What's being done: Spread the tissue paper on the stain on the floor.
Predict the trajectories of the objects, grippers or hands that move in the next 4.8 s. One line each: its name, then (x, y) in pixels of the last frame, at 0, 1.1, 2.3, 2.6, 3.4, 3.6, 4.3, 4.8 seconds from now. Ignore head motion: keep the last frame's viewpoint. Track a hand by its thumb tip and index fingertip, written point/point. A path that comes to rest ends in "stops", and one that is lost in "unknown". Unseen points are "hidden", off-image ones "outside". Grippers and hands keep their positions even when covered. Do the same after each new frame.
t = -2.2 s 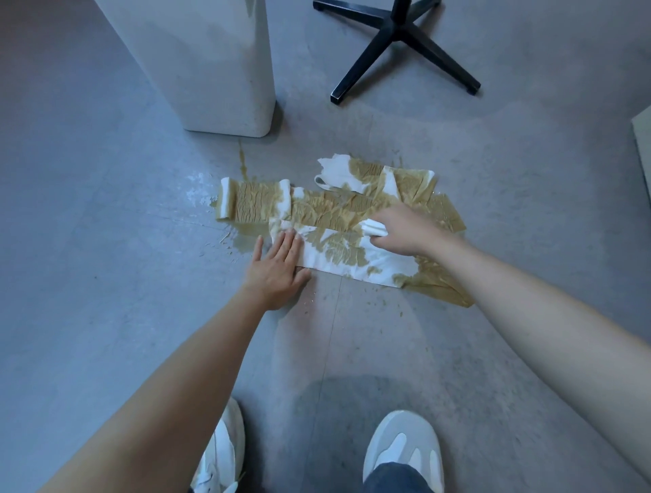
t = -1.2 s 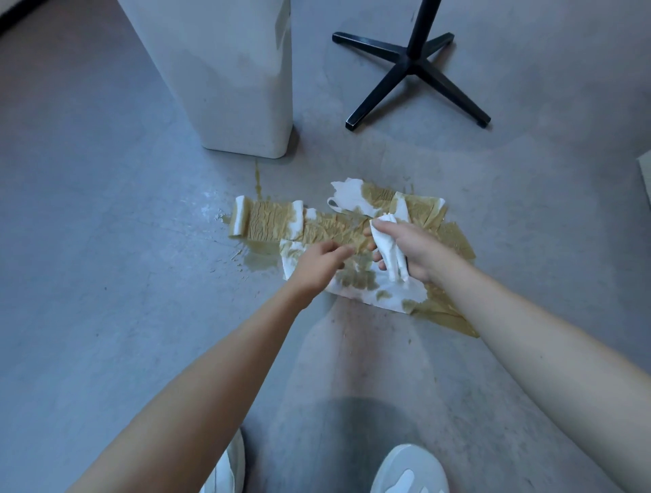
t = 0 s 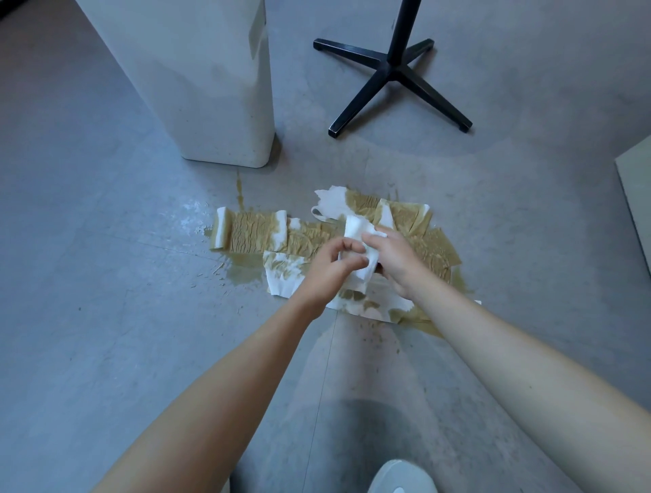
wad of white tissue paper: (361, 249) (361, 261) (372, 253) (368, 265) (379, 251) (391, 246) (397, 239) (383, 240)
left hand: (367, 261)/(365, 256) (307, 255)/(323, 236) (344, 223)/(367, 228) (359, 221)/(372, 230) (304, 251)/(298, 228) (293, 244)/(303, 227) (315, 242)/(310, 251) (299, 228)/(291, 247)
right hand: (363, 234)/(355, 227) (394, 232)/(382, 233) (408, 203)/(391, 227) (364, 236)/(359, 232) (417, 246)/(408, 233) (404, 200)/(398, 220) (408, 228)/(395, 216) (383, 222)/(384, 222)

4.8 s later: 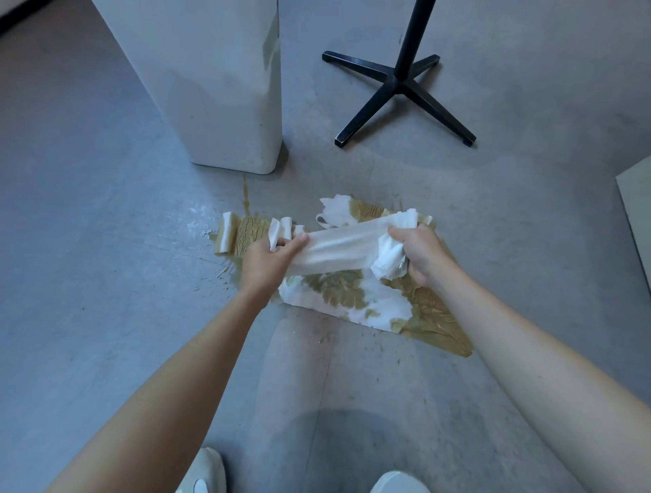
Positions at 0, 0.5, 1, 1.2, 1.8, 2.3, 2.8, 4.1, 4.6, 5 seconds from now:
wad of white tissue paper: (387, 249) (371, 254) (398, 243) (414, 245) (339, 271) (358, 258) (362, 269) (348, 270) (329, 253) (322, 265)
strip of white tissue paper: hidden hidden (268, 268) (261, 278) (282, 271) (265, 280) (257, 273) (293, 283) (281, 273) (253, 274)
left hand: (305, 234)/(296, 253) (277, 245)/(280, 242) (229, 257)/(232, 255) (231, 248)/(236, 261) (282, 255)/(273, 256) (223, 268)/(211, 261) (189, 260)/(171, 261) (301, 227)/(319, 264) (265, 281)/(274, 259) (218, 273)/(211, 257)
right hand: (387, 231)/(388, 231) (363, 234)/(364, 236) (410, 227)/(410, 231) (397, 226)/(417, 233) (314, 271)/(323, 269) (337, 253)/(352, 242) (341, 260)/(356, 256) (305, 273)/(324, 262) (301, 260)/(303, 250) (298, 260)/(310, 255)

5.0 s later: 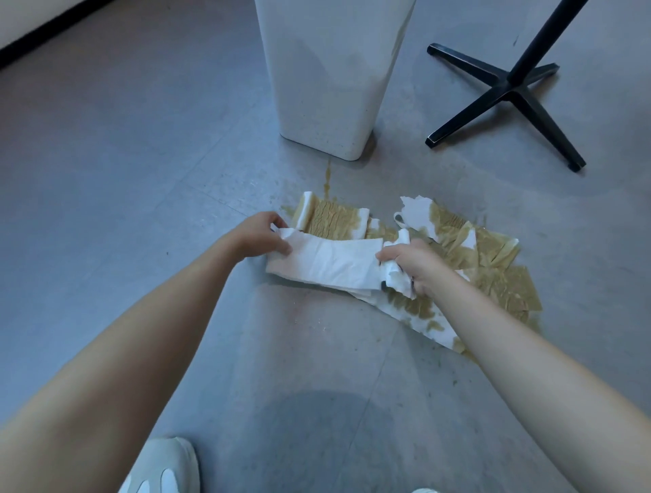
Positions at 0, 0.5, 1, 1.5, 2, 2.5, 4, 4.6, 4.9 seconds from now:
wad of white tissue paper: (397, 268) (370, 256) (356, 283) (350, 291) (348, 293) (345, 290) (349, 294) (353, 294) (345, 307)
strip of white tissue paper: (325, 261) (313, 261) (312, 263) (296, 256) (294, 257) (291, 256) (290, 259) stops
left hand: (292, 252)/(287, 235) (323, 283)/(312, 249) (271, 245)/(258, 235) (245, 224)/(242, 231) (306, 276)/(304, 244) (320, 286)/(328, 252) (332, 296)/(322, 257) (299, 283)/(293, 248) (276, 274)/(263, 243)
right hand: (375, 258)/(384, 255) (375, 263)/(357, 248) (371, 283)/(337, 265) (365, 288)/(331, 264) (365, 291)/(332, 270) (359, 286)/(330, 271) (361, 290)/(334, 267) (373, 293)/(342, 263) (363, 302)/(324, 277)

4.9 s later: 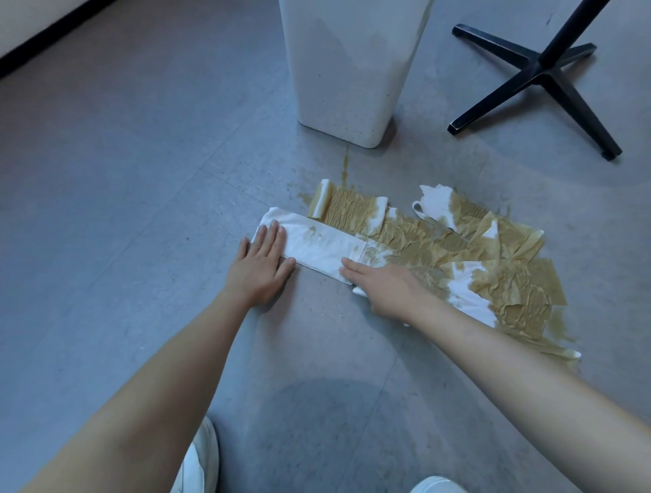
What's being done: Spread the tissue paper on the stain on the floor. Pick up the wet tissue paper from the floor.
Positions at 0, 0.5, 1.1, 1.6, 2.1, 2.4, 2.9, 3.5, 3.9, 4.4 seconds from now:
wad of white tissue paper: (359, 291) (358, 293) (385, 231) (417, 181) (428, 196) (393, 198) (389, 182) (379, 184) (373, 185) (366, 177)
strip of white tissue paper: (310, 245) (310, 244) (340, 220) (368, 190) (358, 184) (331, 183) (328, 170) (325, 173) (328, 177) (314, 161)
left hand: (292, 256)/(280, 226) (254, 235)/(246, 232) (324, 169)/(321, 174) (379, 176)/(370, 162) (327, 187)/(331, 185) (303, 180)/(307, 174) (359, 177)/(357, 151) (337, 182)/(335, 166) (295, 167)/(294, 172) (274, 161)/(271, 151)
right hand: (378, 286)/(340, 261) (375, 291)/(339, 267) (380, 232)/(369, 208) (390, 150)/(393, 151) (411, 167)/(414, 169) (382, 176)/(385, 180) (388, 165)/(390, 154) (373, 173)/(360, 159) (371, 166)/(369, 160) (364, 151)/(356, 148)

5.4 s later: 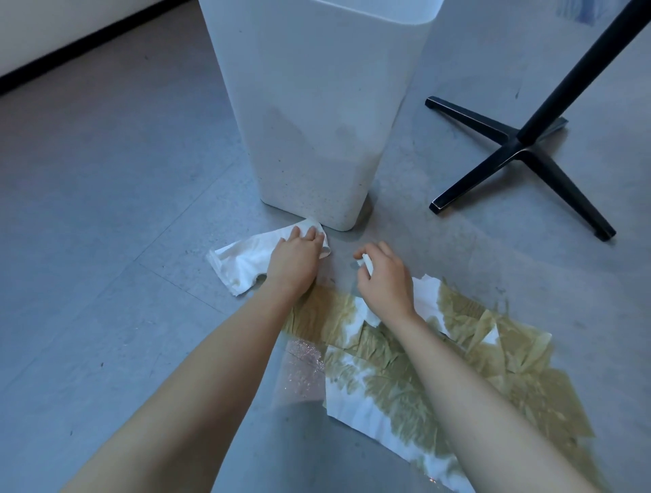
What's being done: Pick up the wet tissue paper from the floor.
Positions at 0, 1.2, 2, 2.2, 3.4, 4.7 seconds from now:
wad of white tissue paper: (366, 274) (383, 316) (386, 337) (387, 337) (375, 344) (398, 346)
strip of white tissue paper: (267, 255) (228, 244) (222, 291) (222, 292) (223, 293) (233, 289)
left hand: (320, 244)/(317, 235) (196, 223)/(208, 244) (285, 315)/(267, 277) (289, 319)/(267, 279) (282, 304)/(259, 268) (177, 312)/(176, 306)
right hand: (365, 266)/(358, 257) (374, 286)/(366, 280) (372, 306)/(363, 299) (373, 304)/(365, 297) (359, 311)/(350, 304) (380, 309)/(367, 301)

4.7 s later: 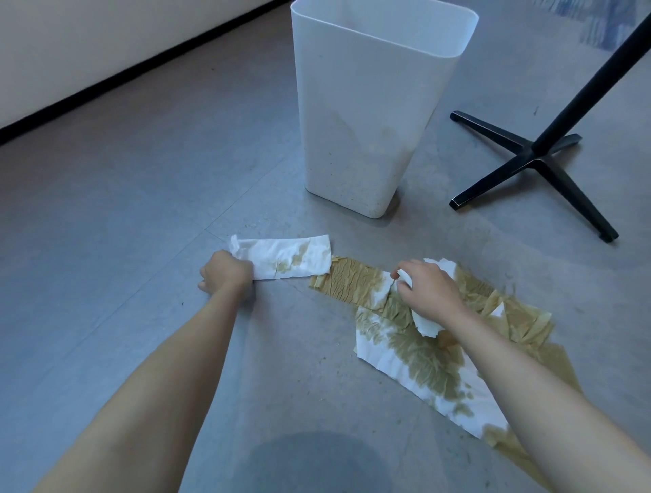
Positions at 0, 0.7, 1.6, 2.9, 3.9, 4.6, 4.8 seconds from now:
wad of white tissue paper: (418, 307) (416, 309) (412, 314) (424, 320) (430, 316) (432, 325) (428, 325)
strip of white tissue paper: (283, 257) (297, 168) (296, 256) (296, 264) (314, 380) (313, 376) (309, 372)
left hand: (240, 270)/(238, 266) (290, 173)/(287, 174) (287, 249)/(272, 226) (306, 278)/(307, 259) (340, 417)/(331, 374) (342, 406)/(330, 355) (307, 409)/(314, 380)
right hand: (405, 276)/(394, 271) (402, 277)/(391, 273) (398, 284)/(388, 280) (410, 289)/(400, 286) (430, 315)/(426, 316) (428, 324)/(422, 323) (425, 323)/(421, 328)

